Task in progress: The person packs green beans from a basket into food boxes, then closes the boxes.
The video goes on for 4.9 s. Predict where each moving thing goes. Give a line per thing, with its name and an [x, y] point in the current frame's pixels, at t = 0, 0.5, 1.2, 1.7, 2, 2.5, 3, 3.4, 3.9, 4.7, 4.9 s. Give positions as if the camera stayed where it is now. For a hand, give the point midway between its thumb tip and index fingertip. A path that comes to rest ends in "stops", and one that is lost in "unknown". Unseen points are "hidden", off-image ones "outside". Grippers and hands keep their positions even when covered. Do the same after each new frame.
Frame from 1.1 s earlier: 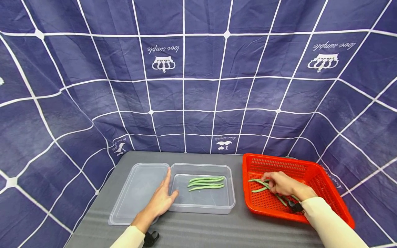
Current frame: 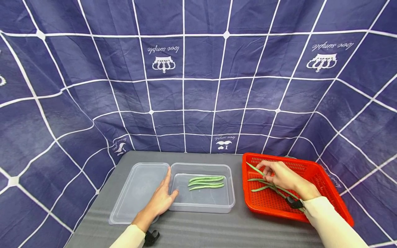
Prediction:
green bean: [263, 174] [254, 170] [236, 169] [218, 171] [211, 173] [208, 182] [207, 192] [205, 202] stops
right hand: [261, 176] [252, 172] [233, 173] [217, 174] [210, 177] [205, 185] [205, 194] [211, 190] [229, 178] [259, 175] [260, 179]

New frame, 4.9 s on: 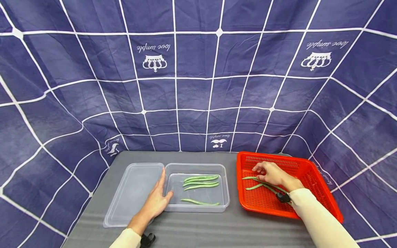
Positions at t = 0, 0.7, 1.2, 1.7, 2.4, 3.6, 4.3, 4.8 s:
green bean: [257, 178] [255, 180] [258, 177] [258, 172] [250, 167] [221, 171] [207, 176] [203, 180]
right hand: [254, 178] [256, 182] [256, 181] [255, 174] [248, 169] [218, 174] [204, 179] [198, 183]

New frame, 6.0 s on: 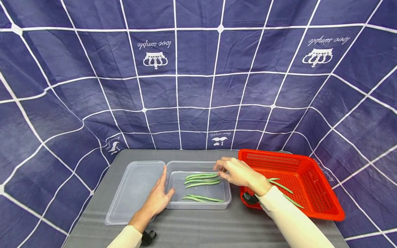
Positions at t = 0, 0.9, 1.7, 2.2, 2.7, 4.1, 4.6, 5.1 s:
green bean: [276, 184] [276, 184] [276, 184] [274, 183] [274, 183] [264, 173] [256, 172] [244, 175]
right hand: [214, 175] [251, 167] [270, 183] [275, 188] [276, 187] [264, 176] [256, 174] [241, 176]

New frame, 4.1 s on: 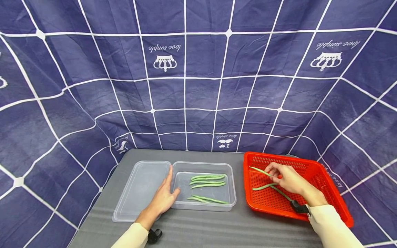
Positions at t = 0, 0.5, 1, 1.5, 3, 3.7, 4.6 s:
green bean: [270, 175] [262, 174] [249, 177] [236, 175] [210, 182] [210, 188] [210, 188]
right hand: [270, 179] [262, 177] [246, 178] [233, 177] [213, 184] [222, 179] [261, 173]

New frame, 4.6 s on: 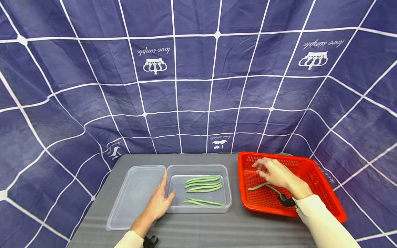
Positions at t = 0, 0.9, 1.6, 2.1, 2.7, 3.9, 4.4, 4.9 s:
green bean: [263, 185] [263, 185] [262, 184] [262, 182] [263, 178] [257, 173] [251, 172] [243, 173]
right hand: [255, 173] [262, 189] [263, 190] [263, 187] [262, 182] [255, 176] [250, 176] [243, 177]

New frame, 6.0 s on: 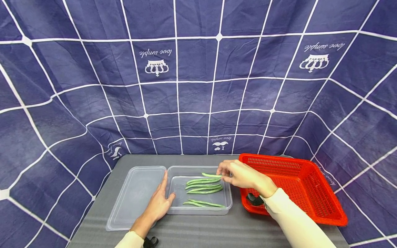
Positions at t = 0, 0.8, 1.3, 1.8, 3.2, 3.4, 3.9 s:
green bean: [220, 176] [209, 179] [206, 181] [202, 195] stops
right hand: [219, 180] [207, 182] [204, 184] [205, 184] [253, 179] [258, 181] [271, 191]

